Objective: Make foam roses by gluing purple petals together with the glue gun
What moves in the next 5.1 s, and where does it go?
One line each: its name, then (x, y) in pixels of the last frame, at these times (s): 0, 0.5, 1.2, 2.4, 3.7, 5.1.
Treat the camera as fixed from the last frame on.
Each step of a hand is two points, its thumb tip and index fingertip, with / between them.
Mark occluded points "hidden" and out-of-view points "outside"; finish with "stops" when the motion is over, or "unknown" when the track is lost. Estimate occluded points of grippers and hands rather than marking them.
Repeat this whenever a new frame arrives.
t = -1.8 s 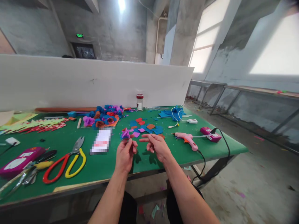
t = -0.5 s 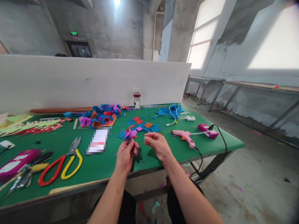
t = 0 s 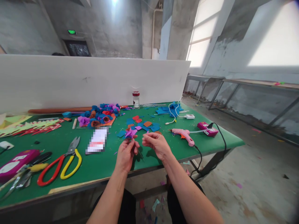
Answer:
purple foam rose on a wire stem: (131, 133) (136, 133) (137, 134) (138, 134) (125, 135) (128, 136)
left hand: (137, 139)/(137, 137) (141, 140)/(141, 141) (143, 142)/(144, 140) (143, 142)/(143, 145) (131, 144)/(132, 144) (135, 145)/(136, 145)
right hand: (144, 135)/(145, 136) (140, 138)/(139, 137) (140, 139)/(140, 137) (139, 137)/(139, 137) (142, 144)/(142, 142) (154, 149)/(152, 147)

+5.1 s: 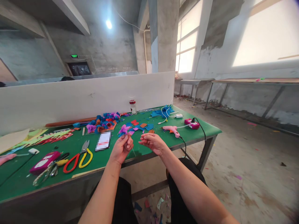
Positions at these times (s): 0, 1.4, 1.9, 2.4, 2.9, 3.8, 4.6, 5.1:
purple foam rose on a wire stem: (125, 130) (120, 130) (108, 130) (103, 131) (103, 131) (105, 132) stops
left hand: (130, 135)/(130, 135) (126, 134)/(128, 135) (115, 134)/(115, 135) (111, 136)/(112, 136) (112, 136)/(113, 136) (112, 137)/(114, 136) stops
right hand: (143, 137)/(142, 137) (131, 153)/(135, 155) (131, 178)/(132, 177) (147, 219)/(139, 215) (152, 155)/(152, 147) (149, 151)/(153, 142) (142, 151)/(146, 142) (142, 147)/(148, 139)

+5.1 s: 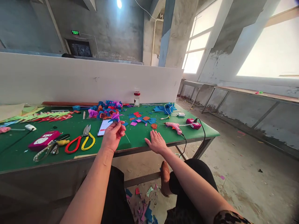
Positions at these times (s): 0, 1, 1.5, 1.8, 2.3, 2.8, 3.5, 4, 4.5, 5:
purple foam rose on a wire stem: (115, 117) (119, 118) (119, 120) (120, 119) (120, 116) (125, 113) (124, 119) (130, 118) (135, 117) (139, 117)
left hand: (122, 123)/(124, 123) (126, 123)/(127, 124) (125, 124)/(127, 125) (126, 124)/(127, 126) (125, 122)/(126, 123) (132, 117)/(132, 119) (137, 124)/(135, 125) unknown

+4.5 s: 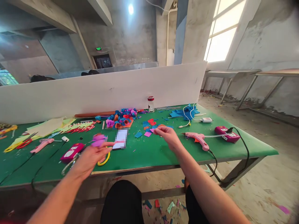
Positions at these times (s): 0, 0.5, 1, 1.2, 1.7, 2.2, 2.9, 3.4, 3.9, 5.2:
purple foam rose on a wire stem: (148, 130) (153, 128) (157, 130) (159, 136) (156, 136) (157, 136) (143, 124) (135, 121) (136, 121) (139, 122)
blue foam petal: (169, 129) (169, 129) (169, 129) (169, 129) (169, 129) (169, 129) (169, 129) (169, 129) (159, 127) (168, 125)
right hand: (157, 128)/(156, 131) (166, 129)/(164, 122) (158, 131)/(155, 132) (157, 135)/(153, 135) (159, 135)/(154, 132) (166, 138)/(156, 132) (163, 133)/(159, 131) (177, 119)/(175, 119) (158, 130)/(158, 130) (167, 125)/(168, 123)

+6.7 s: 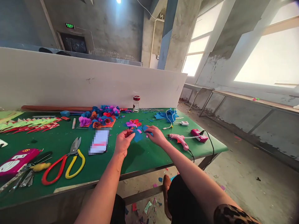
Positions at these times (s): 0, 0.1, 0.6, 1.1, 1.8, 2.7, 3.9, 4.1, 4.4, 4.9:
purple foam rose on a wire stem: hidden (133, 126) (136, 128) (140, 128) (148, 133) (149, 136) stops
pink hot glue gun: (179, 139) (179, 139) (179, 139) (179, 139) (180, 137) (169, 140) (160, 143) stops
blue foam petal: hidden (139, 137) (141, 138) (144, 140) (147, 148) stops
right hand: (145, 138)/(143, 136) (149, 135)/(145, 133) (151, 131)/(150, 122) (143, 140)/(147, 142) (180, 140)/(185, 143) (172, 144)/(171, 146) (164, 146)/(164, 150) (163, 147)/(165, 150) (163, 146)/(164, 150) (163, 146)/(162, 148)

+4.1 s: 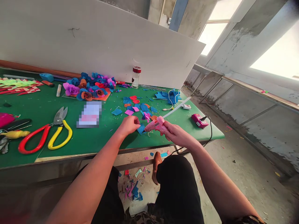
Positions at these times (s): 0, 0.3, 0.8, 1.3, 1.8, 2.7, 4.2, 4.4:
purple foam rose on a wire stem: (147, 116) (146, 116) (147, 116) (147, 116) (147, 116) (147, 117) (140, 109) (140, 108)
pink hot glue gun: (157, 125) (157, 125) (157, 125) (158, 124) (158, 124) (162, 122) (175, 119) (175, 120)
blue foam petal: (141, 129) (141, 129) (141, 129) (141, 129) (142, 129) (141, 130) (142, 123) (143, 123)
left hand: (138, 126)/(139, 126) (138, 126)/(139, 126) (138, 126)/(139, 126) (139, 126)/(139, 126) (138, 126)/(139, 126) (139, 126)/(139, 126) (143, 121)/(137, 119) (142, 120)/(136, 118)
right hand: (161, 129)/(161, 133) (160, 128)/(160, 132) (161, 128)/(159, 130) (161, 129)/(160, 130) (161, 128)/(161, 130) (164, 124)/(164, 128) (175, 122)/(178, 124) (175, 118)/(179, 120)

